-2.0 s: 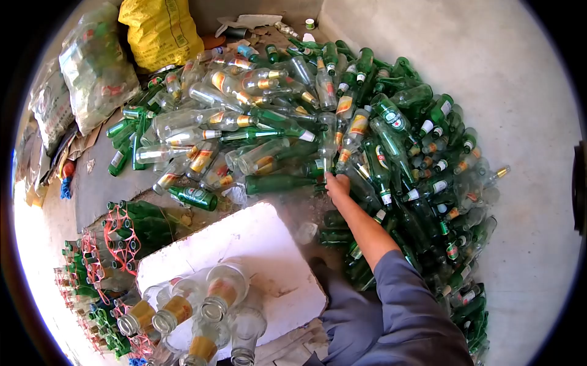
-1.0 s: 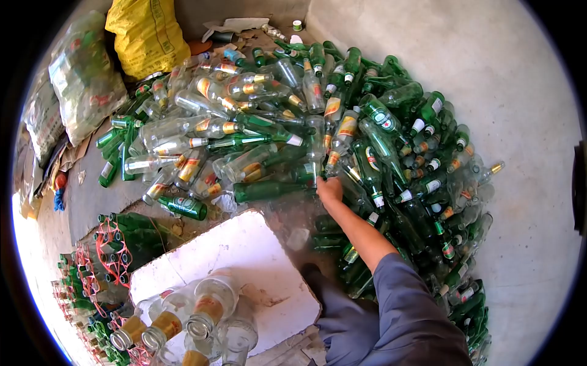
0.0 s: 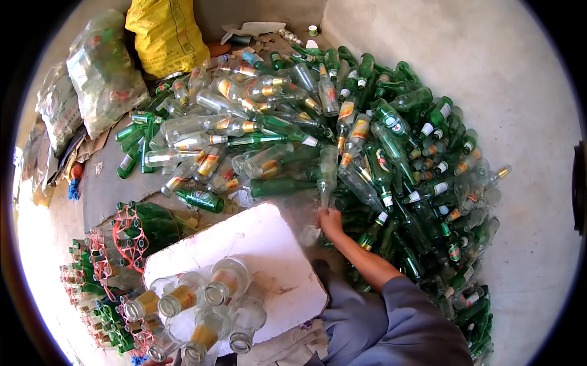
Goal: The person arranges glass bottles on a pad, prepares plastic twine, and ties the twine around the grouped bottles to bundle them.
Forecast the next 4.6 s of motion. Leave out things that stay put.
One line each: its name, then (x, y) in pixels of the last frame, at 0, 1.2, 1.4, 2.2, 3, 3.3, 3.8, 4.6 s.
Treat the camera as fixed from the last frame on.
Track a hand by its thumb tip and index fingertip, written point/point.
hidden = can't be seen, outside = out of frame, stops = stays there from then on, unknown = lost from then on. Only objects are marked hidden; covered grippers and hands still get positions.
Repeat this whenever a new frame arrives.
clear glass bottle: (327, 172) (361, 259) (361, 303) (235, 352) (213, 335) (204, 323) (199, 328) (216, 333)
left hand: outside/(165, 364) outside outside outside outside/(157, 356) (171, 352)/(178, 338) (183, 343)/(187, 328) (183, 353)/(180, 339)
right hand: (320, 207)/(319, 218) (404, 269)/(408, 271) (409, 311)/(418, 307) outside outside/(266, 342) (248, 351)/(256, 323) (244, 354)/(256, 323) (251, 359)/(261, 326)

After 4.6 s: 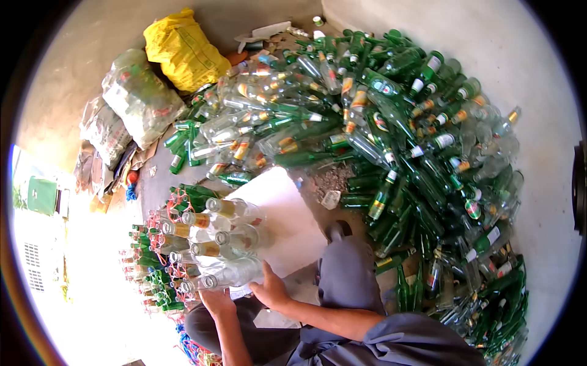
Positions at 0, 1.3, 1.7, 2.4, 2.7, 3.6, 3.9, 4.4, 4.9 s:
left hand: (203, 281)/(205, 272) (162, 270)/(172, 262) (162, 273)/(168, 270) (178, 308)/(183, 311) (183, 298)/(187, 301) (185, 295)/(189, 287) (184, 296)/(189, 288) (189, 294)/(192, 289) (189, 293)/(192, 295)
right hand: (250, 284)/(265, 260) (251, 277)/(258, 260) (254, 283)/(255, 267) (298, 332)/(297, 332) (300, 328)/(298, 329) (426, 261)/(419, 256) (473, 231)/(478, 227) (488, 217)/(488, 216) (504, 209)/(501, 213)

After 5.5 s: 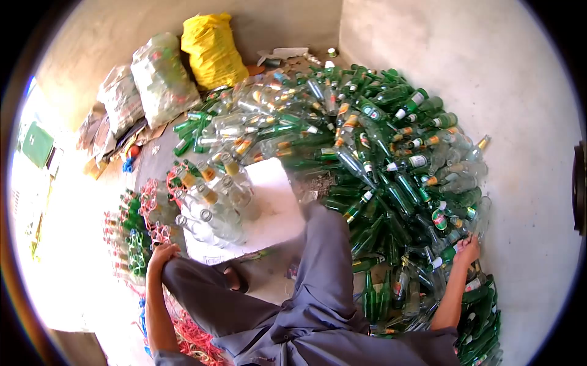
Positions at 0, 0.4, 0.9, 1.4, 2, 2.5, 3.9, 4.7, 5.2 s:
clear glass bottle: (482, 216) (451, 183) (276, 210) (230, 226) (241, 216) (251, 223) hidden (242, 224) (242, 224)
left hand: (176, 249)/(177, 252) (174, 246)/(175, 252) (173, 247)/(174, 251) (170, 247)/(171, 251) (170, 248)/(172, 250) (175, 235)/(185, 233) (178, 268)/(163, 254) (118, 356)/(109, 327) unknown
right hand: (475, 235)/(471, 236) (458, 218)/(451, 222) (304, 205)/(313, 203) (243, 222)/(254, 216) (246, 224)/(257, 204) (266, 221)/(264, 221) (266, 227)/(264, 229) (274, 219)/(276, 224) (270, 222)/(270, 227)

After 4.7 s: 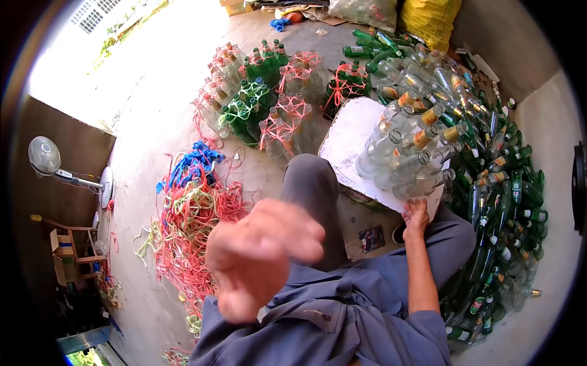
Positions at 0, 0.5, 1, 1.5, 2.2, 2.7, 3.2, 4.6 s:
frayed tangle of red twine: (231, 203) (231, 203) (231, 203) (231, 203) (231, 203) (231, 203) (231, 203) (180, 220)
left hand: (243, 316)/(270, 244) outside/(92, 339) outside/(91, 291) (171, 271)/(245, 228) (270, 278)/(270, 279) (284, 271)/(281, 268) (286, 269)/(283, 268) (282, 251)/(281, 202)
right hand: (425, 198)/(414, 199) (419, 196)/(408, 197) (418, 195)/(408, 198) (419, 195)/(408, 197) (419, 194)/(411, 196) (420, 194)/(412, 197) (418, 194)/(411, 196) (413, 198)/(399, 203)

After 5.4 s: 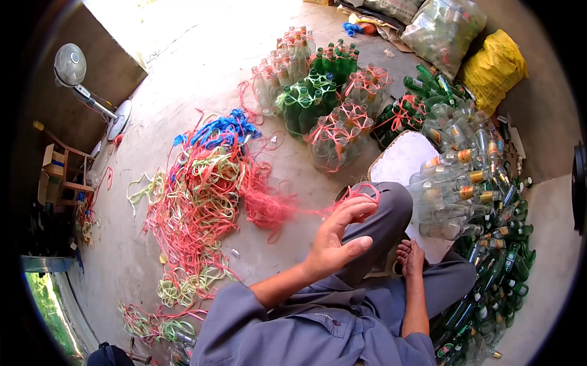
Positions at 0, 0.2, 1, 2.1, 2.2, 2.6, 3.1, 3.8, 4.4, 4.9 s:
frayed tangle of red twine: (277, 209) (274, 208) (259, 208) (270, 203) stops
red plastic twine strand: hidden hidden hidden hidden hidden (233, 229) (247, 232) (356, 206) (404, 211) (415, 216)
left hand: (370, 243)/(374, 208) (376, 246)/(379, 211) (372, 270)/(381, 236) (244, 232)/(239, 225) (245, 230)/(241, 225) (254, 235)/(248, 236) (285, 232)/(285, 231) (325, 184)/(327, 161) (364, 231)/(372, 205) (399, 226)/(399, 223)
right hand: (414, 238)/(404, 241) (425, 240)/(417, 239) (357, 244)/(351, 242) (316, 227)/(317, 210) (316, 228)/(317, 212) (315, 231)/(316, 216) (314, 231)/(315, 212) (357, 240)/(349, 238) (435, 200)/(421, 191) (435, 212)/(423, 201)

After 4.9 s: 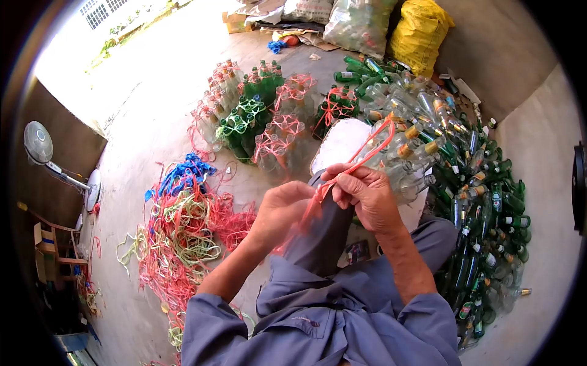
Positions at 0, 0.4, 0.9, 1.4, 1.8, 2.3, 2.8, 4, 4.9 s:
red plastic twine strand: (327, 186) (330, 188) (329, 188) (336, 199) (336, 203) (336, 200) (332, 203) (343, 209) (344, 221)
left hand: (314, 199)/(317, 197) (327, 198)/(328, 202) (314, 186)/(317, 186) (330, 203)/(328, 202) (329, 203)/(333, 196) (327, 200)/(333, 194) (319, 197)/(324, 193) (315, 216)/(328, 211) (322, 229)/(334, 231)
right hand: (343, 174)/(331, 170) (333, 188)/(327, 187) (340, 192)/(335, 192) (335, 198)/(332, 193) (340, 206)/(343, 172) (350, 212)/(356, 169) (341, 230)/(345, 196) (366, 217)/(356, 212) (351, 217)/(341, 216)

